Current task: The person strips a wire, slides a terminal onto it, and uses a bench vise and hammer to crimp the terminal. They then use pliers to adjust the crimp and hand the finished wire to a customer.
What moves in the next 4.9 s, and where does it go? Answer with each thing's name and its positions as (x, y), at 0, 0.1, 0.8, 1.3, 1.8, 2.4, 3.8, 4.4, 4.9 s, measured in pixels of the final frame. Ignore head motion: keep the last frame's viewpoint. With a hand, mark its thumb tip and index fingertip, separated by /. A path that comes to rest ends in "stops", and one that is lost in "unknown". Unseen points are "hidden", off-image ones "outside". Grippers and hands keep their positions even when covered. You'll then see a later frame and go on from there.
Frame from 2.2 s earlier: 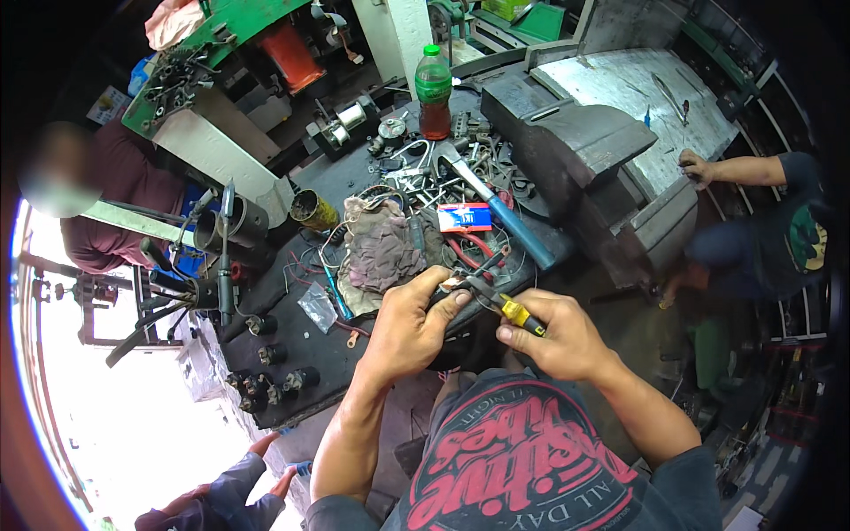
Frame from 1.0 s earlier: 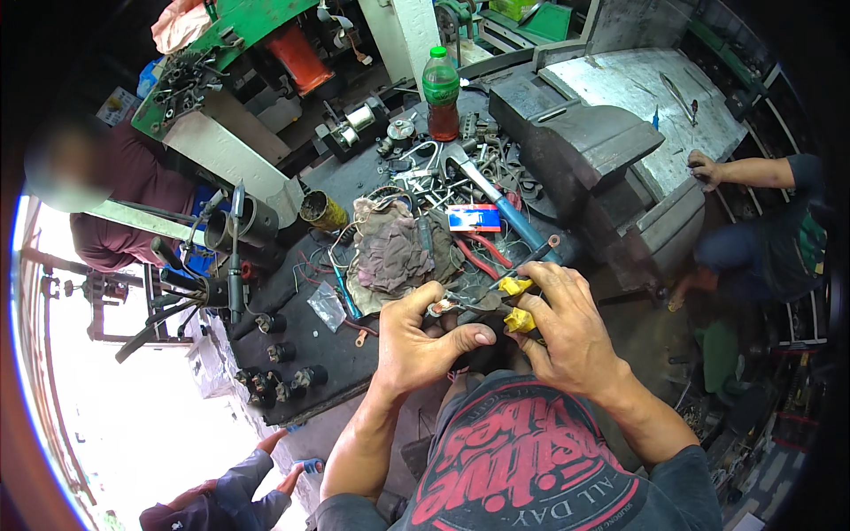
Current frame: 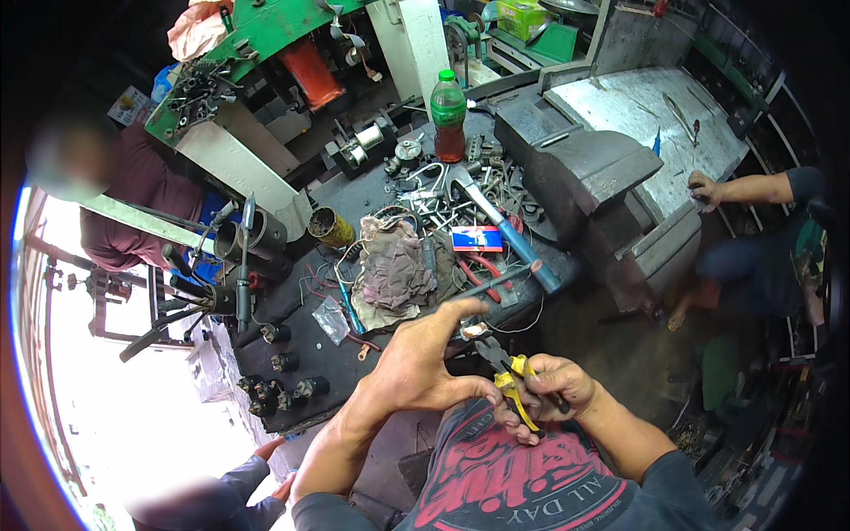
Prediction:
thick black cable: (478, 289) (473, 329) (482, 320) (468, 323) (485, 390) (502, 401) (379, 402) (399, 287) (411, 277)
yellow-handled pliers: (510, 374) (510, 370) (532, 242) (494, 219) (491, 226) stops
thin dark blade tool: hidden hidden hidden hidden hidden hidden (382, 87) (390, 211) (413, 226)
left hand: (497, 393)/(474, 302) (497, 369)/(472, 303) (488, 314)/(477, 308) (456, 350)/(469, 329) (503, 401)/(486, 365) (505, 405)/(511, 389) (362, 363)/(383, 345) (392, 246)/(386, 239) (409, 247)/(402, 241)
right hand: (532, 373)/(512, 402) (526, 369)/(504, 389) (522, 267)/(529, 267) (498, 240)/(497, 223) (508, 396)/(513, 391) (511, 397)/(530, 403) (383, 120)/(381, 121) (420, 219)/(402, 211) (442, 229)/(415, 222)

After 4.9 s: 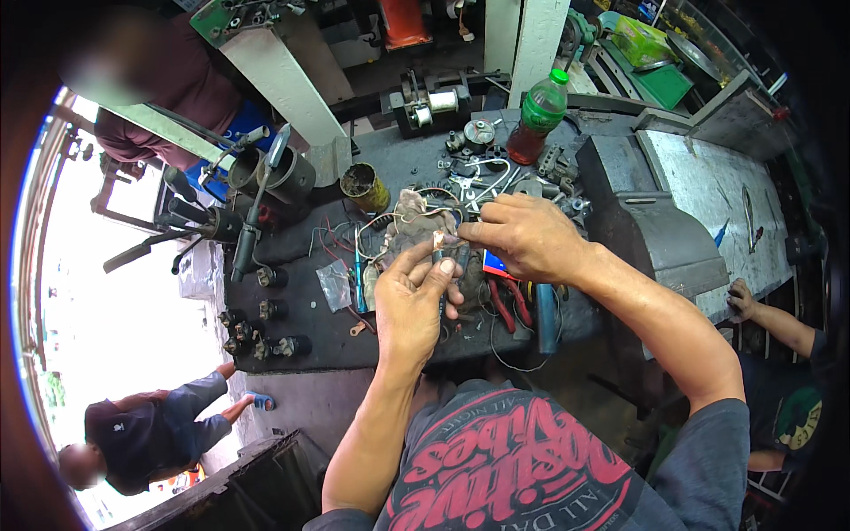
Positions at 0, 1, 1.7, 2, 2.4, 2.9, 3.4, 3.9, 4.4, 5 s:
thick black cable: (440, 292) (394, 290) (372, 296) (379, 308) (374, 314) (390, 360) (408, 300) (411, 275) (411, 265) (412, 273)
thin dark blade tool: (462, 235) (583, 157) hidden hidden hidden hidden hidden hidden hidden hidden
left hand: (450, 261)/(443, 246) (403, 253)/(403, 255) (377, 300)/(370, 288) (385, 315)/(376, 299) (378, 326)/(378, 310) (384, 356)/(393, 348) (410, 316)/(419, 298) (415, 288)/(424, 264) (385, 266)/(396, 252) (409, 208)/(416, 217)
right hand: (492, 250)/(466, 233) (507, 169)/(501, 161) (389, 243)/(384, 262) (399, 261)/(393, 283) (408, 290)/(396, 300) (399, 326)/(393, 323) (427, 302)/(427, 280) (425, 257)/(448, 236) (384, 306)/(381, 274) (401, 308)/(395, 277)

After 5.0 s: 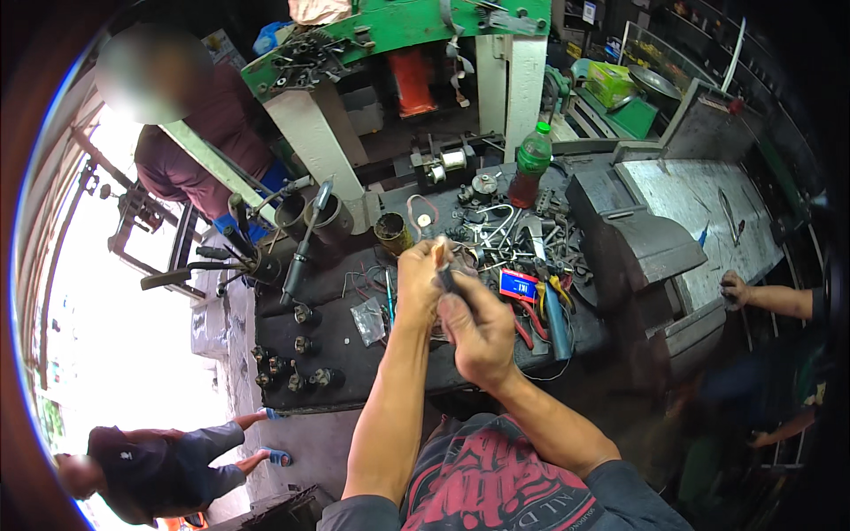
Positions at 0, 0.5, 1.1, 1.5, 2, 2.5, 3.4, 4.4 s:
thick black cable: (449, 283) (473, 288) (358, 331) (274, 411) (313, 414) (384, 439) (433, 471) (384, 455)
copper ring terminal: (379, 357) (379, 357) (379, 357) (411, 356) (439, 354) (507, 318) (537, 346) (446, 333)
left hand: (440, 238)/(445, 247) (451, 272)/(465, 264) (329, 339)/(337, 306) (215, 399)/(206, 372) (250, 351)/(270, 338) (467, 320)/(472, 317) (516, 355)/(521, 351) (447, 349)/(454, 348)
right hand: (448, 298)/(440, 277) (462, 305)/(464, 281) (473, 388)/(468, 388) (398, 364)/(391, 359) (439, 359)/(437, 350) (523, 309)/(522, 300) (536, 336)/(531, 334) (525, 321)/(531, 315)

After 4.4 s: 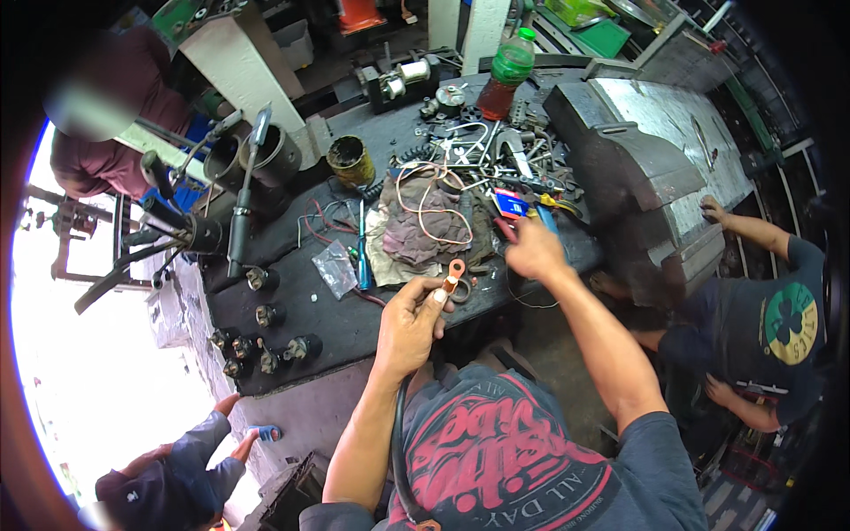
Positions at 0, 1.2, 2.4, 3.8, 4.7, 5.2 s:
thick black cable: (397, 431) (439, 423) (409, 354) (541, 337) (489, 417) (543, 373)
red-handled pliers: (509, 230) (582, 274) (472, 242) (517, 280) stops
copper ring terminal: (453, 275) (625, 243) (521, 193) (673, 249) (733, 335) (679, 237)
left hand: (444, 290)/(450, 287) (524, 264)/(527, 264) (456, 212)/(459, 209) (601, 226)/(606, 231) (614, 299)/(627, 289) (625, 227)/(622, 218)
right hand: (514, 245)/(519, 237) (591, 303)/(580, 282) (463, 264)/(469, 235) (457, 347)/(449, 340) (648, 291)/(630, 299) (588, 345)/(590, 334)

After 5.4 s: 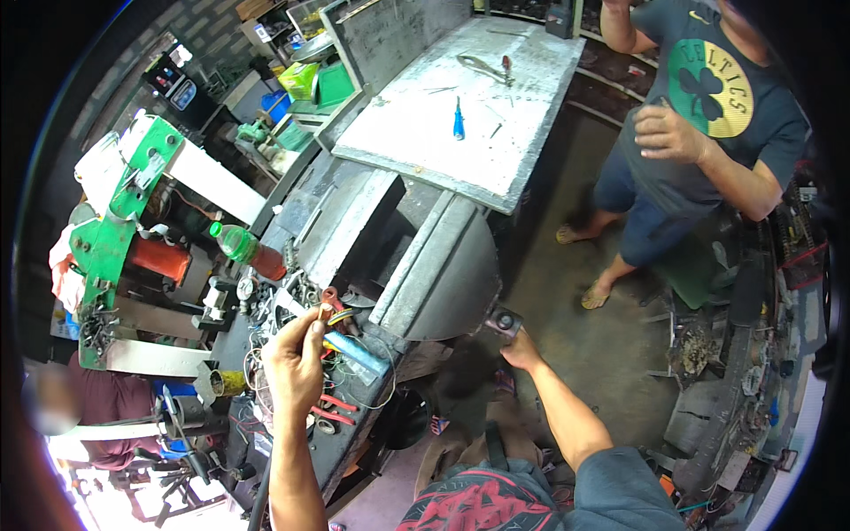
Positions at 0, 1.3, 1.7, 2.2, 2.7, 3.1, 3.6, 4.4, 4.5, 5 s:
thick black cable: (263, 491) (250, 456) (250, 453) (257, 453) stops
copper ring terminal: (324, 312) (341, 287) stops
steel vise handle: (510, 335) (537, 238) (432, 418) (431, 411) (461, 418) (435, 404) (525, 234) (424, 395) (498, 278) (413, 390)
gray sliding vise jaw: (442, 269) (447, 270) (448, 268) (446, 269) (437, 267) (437, 267) (424, 266) (425, 264) (416, 259) (431, 261)
left hand: (317, 324)/(320, 313) (331, 304)/(342, 302) stops
right hand: (503, 340)/(503, 324) (555, 287)/(529, 259) (486, 410)/(460, 387) (490, 400)/(460, 380) (514, 378)/(485, 352) (494, 377)/(467, 353) (512, 335)/(485, 307) (459, 413)/(433, 397) (497, 351)/(469, 321) (420, 450)/(404, 432)

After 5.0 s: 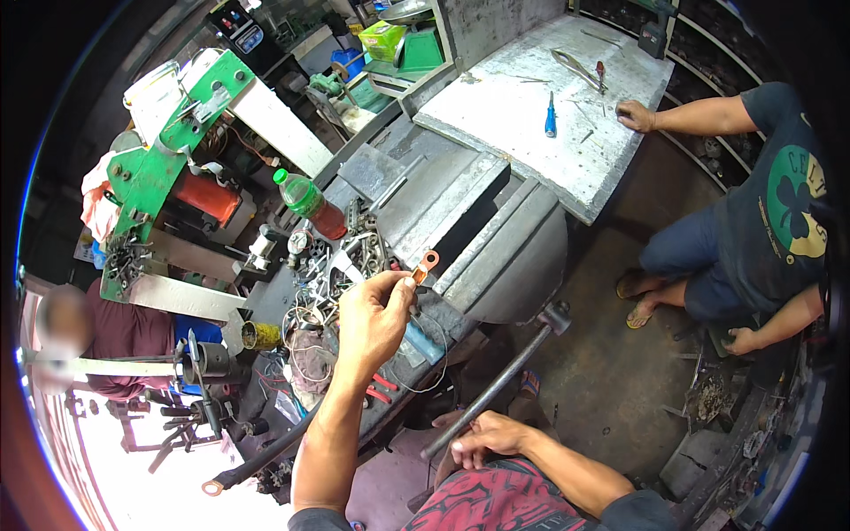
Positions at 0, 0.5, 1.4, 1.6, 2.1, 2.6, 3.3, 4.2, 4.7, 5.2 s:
thick black cable: (299, 430) (300, 432) (300, 429) (304, 427) (304, 431) (312, 431) (321, 430) (341, 422) stops
steel vise handle: (489, 392) (528, 341) (599, 321) (609, 236) (529, 335) (501, 370) (586, 310) (587, 268) (528, 338) (594, 253)
gray sliding vise jaw: (509, 255) (503, 251) (503, 247) (508, 248) (517, 247) (508, 248) (497, 249) (536, 236) (531, 236) (526, 240)
right hand: (457, 443)/(442, 421) (515, 351)/(514, 343) (545, 384)/(517, 333) (604, 279)/(592, 245) (505, 357)/(506, 349) (466, 396)/(464, 394) (527, 333)/(514, 298) (594, 250)/(586, 244) (521, 346)/(507, 349) (603, 227)/(609, 217)

